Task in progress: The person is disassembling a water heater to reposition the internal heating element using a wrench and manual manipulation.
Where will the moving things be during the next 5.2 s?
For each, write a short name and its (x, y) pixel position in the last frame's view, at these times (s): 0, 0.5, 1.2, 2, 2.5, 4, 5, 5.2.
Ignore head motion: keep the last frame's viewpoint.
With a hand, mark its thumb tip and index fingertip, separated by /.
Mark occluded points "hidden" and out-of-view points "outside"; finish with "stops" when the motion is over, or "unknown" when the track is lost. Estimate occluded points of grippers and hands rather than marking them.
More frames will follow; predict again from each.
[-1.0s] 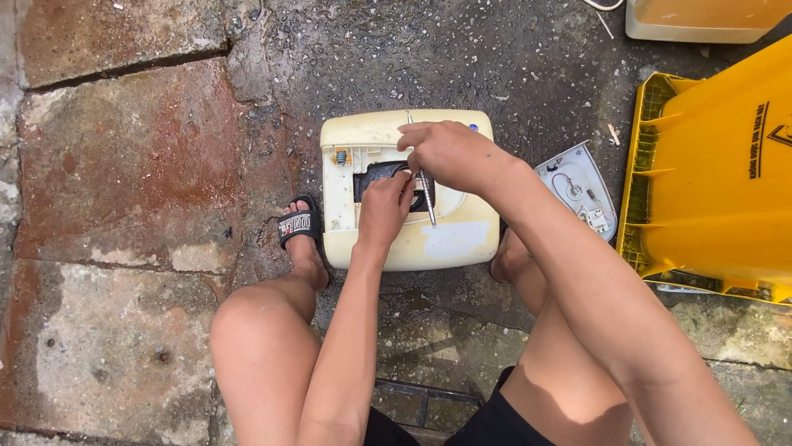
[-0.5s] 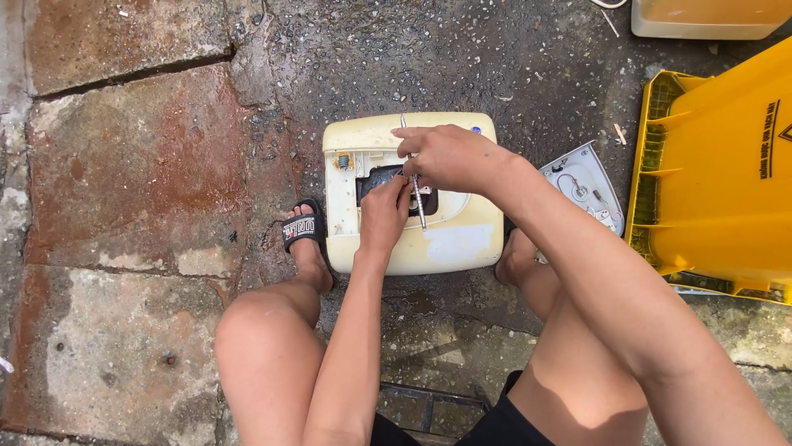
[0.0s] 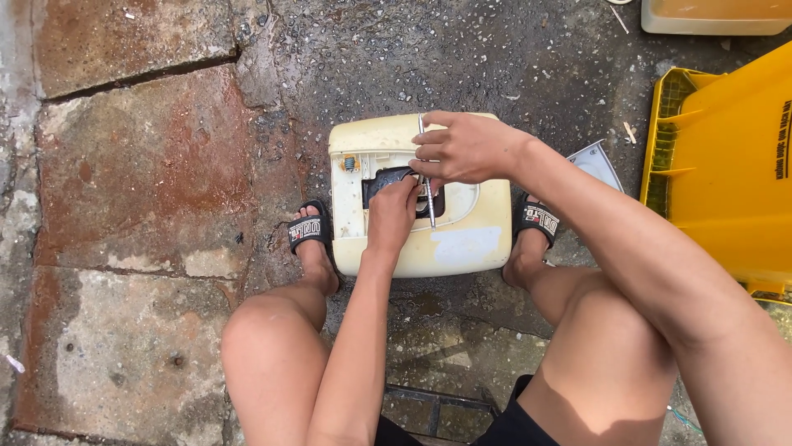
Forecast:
thin steel rod (lever bar): (427, 172) (425, 173) (419, 184) (423, 194) (422, 173) (429, 183) (419, 188) (417, 186)
right hand: (426, 200)/(419, 167) (428, 197)/(428, 160) (413, 191)/(442, 170) (431, 192)/(432, 184) (423, 166)/(418, 173) (436, 200)/(437, 161) (420, 195)/(442, 169) (418, 190)/(447, 177)

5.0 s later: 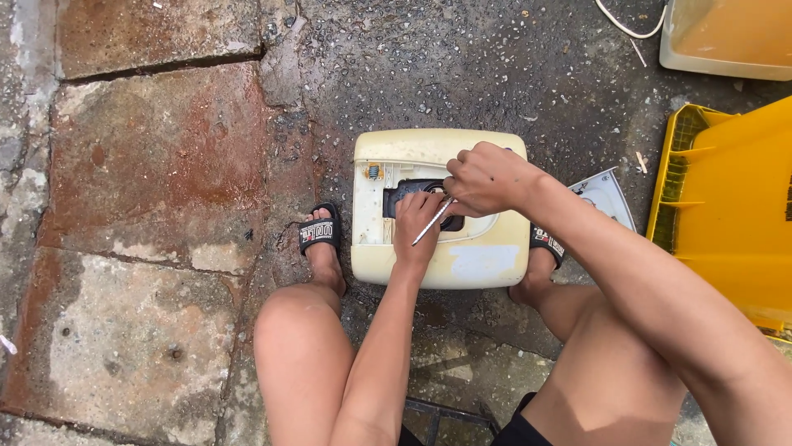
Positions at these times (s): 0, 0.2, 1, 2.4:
thin steel rod (lever bar): (447, 204) (445, 203) (444, 184) (503, 116)
left hand: (445, 204)/(443, 200) (443, 211)/(444, 205) (442, 188)/(444, 189) (415, 142)/(409, 131)
right hand: (447, 211)/(471, 187) (446, 206)/(476, 196) (460, 190)/(464, 182) (521, 137)/(515, 143)

